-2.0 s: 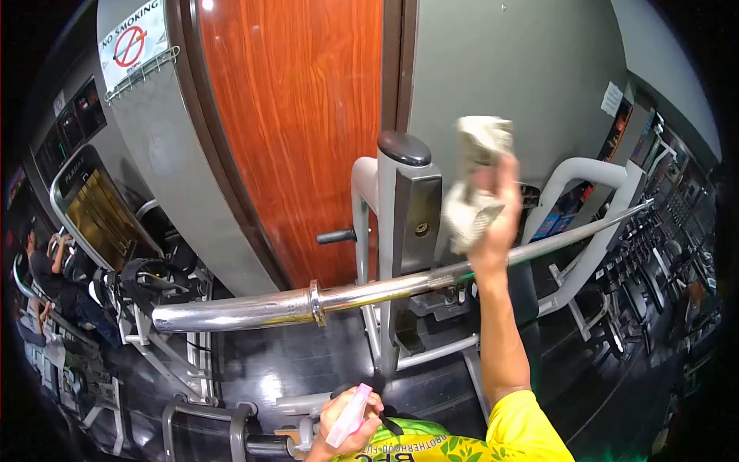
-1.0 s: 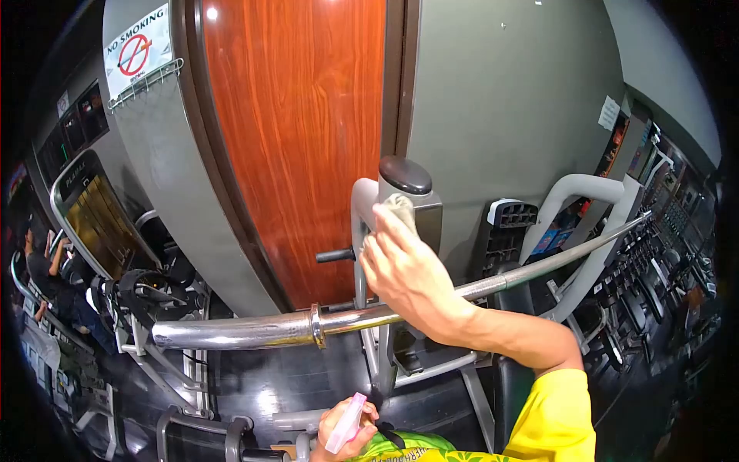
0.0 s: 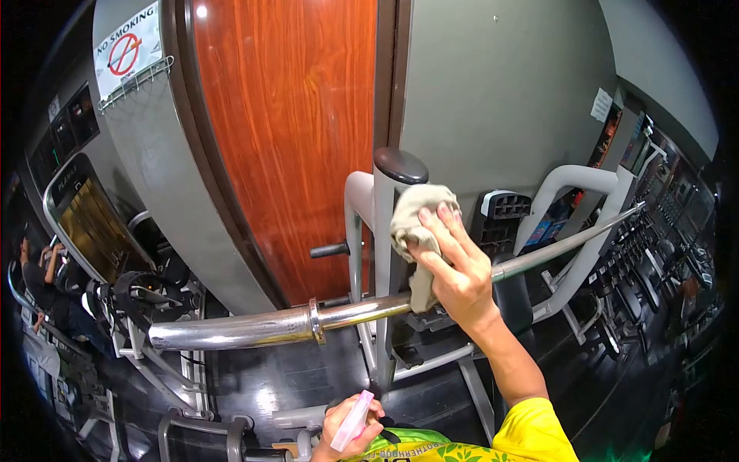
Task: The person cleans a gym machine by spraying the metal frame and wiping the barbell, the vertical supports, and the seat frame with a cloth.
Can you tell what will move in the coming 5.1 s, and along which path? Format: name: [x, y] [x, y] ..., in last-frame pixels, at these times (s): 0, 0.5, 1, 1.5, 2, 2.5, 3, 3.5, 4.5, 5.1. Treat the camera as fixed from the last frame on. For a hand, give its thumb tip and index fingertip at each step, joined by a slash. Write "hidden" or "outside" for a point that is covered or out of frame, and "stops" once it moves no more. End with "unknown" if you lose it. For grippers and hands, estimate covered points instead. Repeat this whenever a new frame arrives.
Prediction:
beige cloth: [418, 225] [436, 310] [435, 315] [386, 337] [408, 306] [451, 288] [466, 325] [425, 323] [440, 313] [403, 312]
pink and white spray bottle: [352, 423] [363, 430] [374, 440] [354, 453] [368, 442] [388, 444] [370, 444] [371, 450] [387, 435] [376, 430]
left hand: [380, 425]/[369, 408] [393, 430]/[383, 415] [402, 438]/[394, 418] [383, 451]/[369, 434] [393, 443]/[388, 425] [413, 448]/[413, 430] [398, 445]/[392, 426] [397, 451]/[393, 435] [412, 436]/[406, 421] [402, 431]/[396, 414]
right hand: [432, 257]/[418, 246] [459, 310]/[446, 297] [437, 295]/[426, 292] [402, 342]/[397, 333] [428, 297]/[423, 286] [487, 275]/[462, 261] [473, 333]/[489, 318] [436, 317]/[436, 292] [445, 291]/[430, 281] [421, 319]/[405, 296]

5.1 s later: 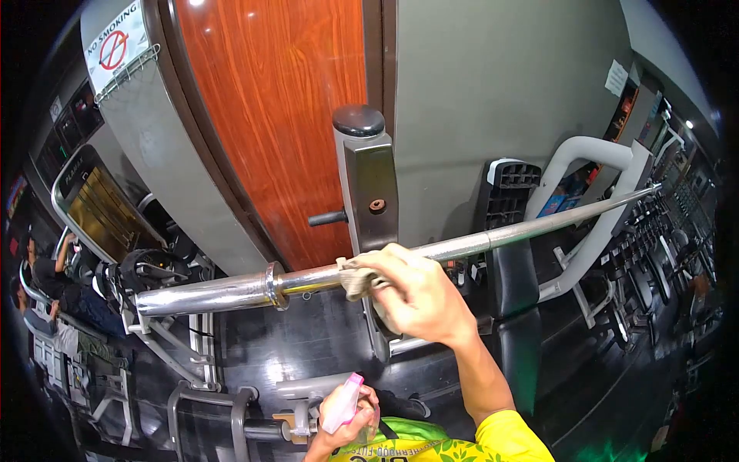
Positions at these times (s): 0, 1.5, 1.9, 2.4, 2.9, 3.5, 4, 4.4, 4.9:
beige cloth: [359, 281] [415, 316] [373, 316] [400, 331] [472, 357] [442, 337] [385, 302] [375, 315] [366, 326]
pink and white spray bottle: [343, 407] [321, 417] [320, 416] [331, 411] [347, 398] [351, 404] [354, 404] [357, 404] [352, 402]
left hand: [371, 410]/[365, 391] [348, 423]/[344, 404] [345, 421]/[341, 403] [358, 413]/[351, 397] [374, 399]/[365, 388] [375, 404]/[369, 398] [376, 408]/[371, 396] [381, 407]/[376, 398] [374, 403]/[370, 394]
right hand: [381, 290]/[360, 262] [405, 325]/[423, 309] [377, 321]/[378, 306] [409, 327]/[413, 307] [483, 356]/[489, 341] [450, 337]/[452, 324] [380, 314]/[384, 302] [388, 332]/[378, 314] [379, 323]/[378, 317]

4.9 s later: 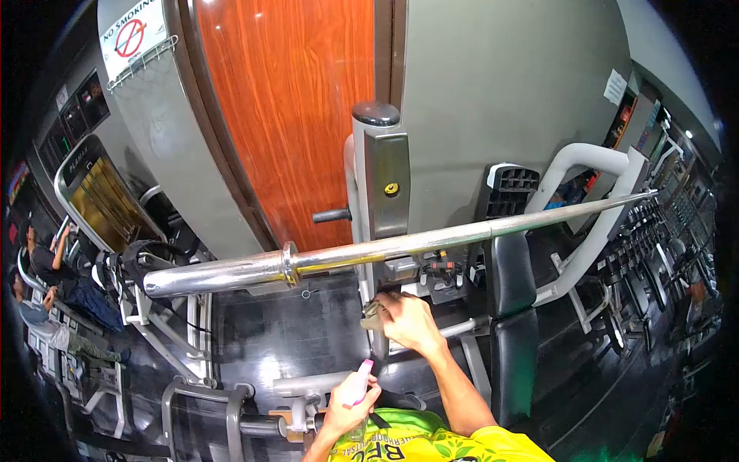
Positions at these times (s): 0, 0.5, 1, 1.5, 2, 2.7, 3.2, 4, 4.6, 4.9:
beige cloth: [373, 313] [374, 308] [426, 282] [411, 293] [406, 313] [382, 313] [385, 313] [368, 357] [351, 352] [349, 290]
pink and white spray bottle: [357, 388] [357, 380] [352, 385] [349, 383] [353, 384] [347, 388] [344, 388] [356, 381] [382, 373] [404, 375]
left hand: [379, 389]/[375, 380] [378, 382]/[375, 372] [374, 389]/[370, 381] [371, 387]/[368, 378] [375, 388]/[373, 378] [371, 392]/[368, 381] [367, 388]/[362, 379] [367, 377]/[356, 348] [380, 399]/[360, 346] [355, 294]/[348, 278]
right hand: [385, 310]/[384, 304] [383, 315]/[381, 305] [444, 267]/[430, 262] [407, 300]/[407, 290] [399, 326]/[402, 316] [388, 314]/[385, 306] [392, 312]/[386, 305] [386, 351]/[390, 328] [375, 402]/[376, 376] [395, 392]/[399, 374]

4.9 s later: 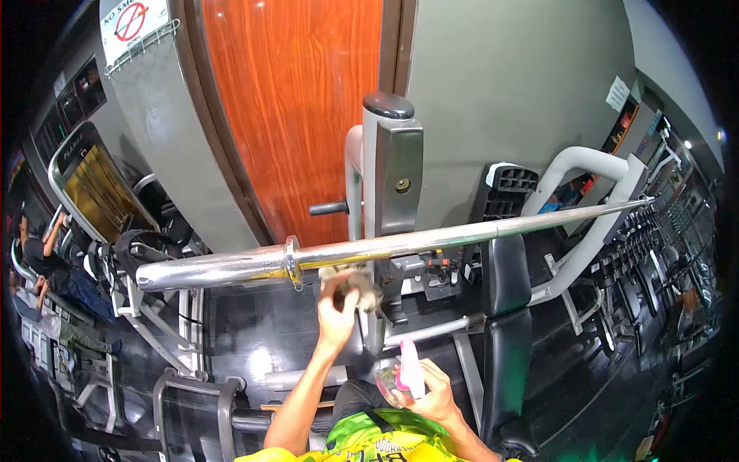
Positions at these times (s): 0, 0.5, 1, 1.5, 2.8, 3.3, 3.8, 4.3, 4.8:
beige cloth: [350, 286] [353, 281] [351, 248] [356, 244] [388, 293] [377, 290] [371, 315] [377, 302] [370, 330]
pink and white spray bottle: [404, 374] [408, 373] [404, 371] [386, 372] [413, 368] [427, 374] stops
left hand: [355, 290]/[349, 274] [360, 278]/[352, 267] [360, 249]/[360, 244] [361, 259]/[360, 253] [387, 290]/[387, 275] [372, 281]/[368, 274] [368, 307]/[367, 306] [381, 298]/[370, 292] [374, 329]/[361, 321]
right hand: [395, 391]/[400, 373] [399, 389]/[405, 372] [395, 388]/[399, 370] [379, 389]/[381, 371] [407, 382]/[408, 360] [417, 387]/[422, 371] stops

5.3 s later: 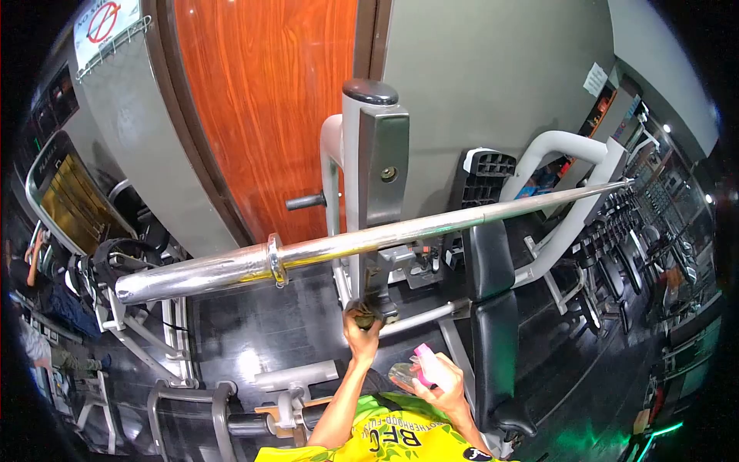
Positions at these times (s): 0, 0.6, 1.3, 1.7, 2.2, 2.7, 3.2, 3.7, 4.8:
beige cloth: [364, 315] [352, 315] [395, 295] [425, 337] [452, 328] [431, 325] [457, 255] [431, 256] [378, 148]
pink and white spray bottle: [421, 370] [436, 363] [427, 372] [435, 385] [449, 354] [403, 352] [382, 365] [369, 355] [370, 368]
left hand: [380, 319]/[360, 313] [356, 319]/[347, 314] [393, 304]/[400, 295] [410, 347]/[418, 344] [440, 406]/[433, 347] [419, 377]/[402, 335] [402, 377]/[386, 338] [388, 375]/[372, 330] [390, 385]/[374, 340]
right hand: [415, 381]/[418, 361] [425, 375]/[431, 362] [419, 384]/[425, 371] [414, 393]/[427, 372] [422, 369]/[437, 352] [409, 384]/[412, 353] [463, 256]/[481, 230] [414, 225]/[413, 201] [395, 179]/[383, 162]

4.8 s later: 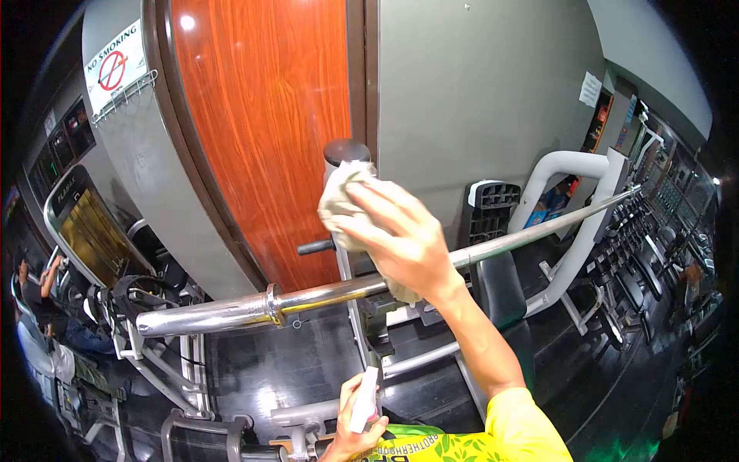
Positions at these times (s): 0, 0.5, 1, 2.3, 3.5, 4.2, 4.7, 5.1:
beige cloth: [351, 208] [391, 285] [354, 197] [339, 136] [438, 255] [407, 263] [426, 250] [408, 273]
pink and white spray bottle: [365, 402] [364, 402] [355, 396] [366, 411] [367, 387] [375, 376] [383, 369] [394, 356]
left hand: [385, 418]/[368, 377] [387, 420]/[372, 383] [382, 413]/[363, 371] [390, 424]/[381, 394] [395, 406]/[381, 372] [400, 394]/[397, 363] [408, 373]/[406, 358] [423, 357]/[419, 341]
right hand: [370, 233]/[354, 222] [409, 287]/[399, 276] [334, 146]/[324, 146] [329, 125]/[325, 125] [470, 238]/[453, 236] [404, 277]/[403, 254] [442, 249]/[441, 231] [420, 288]/[403, 259]

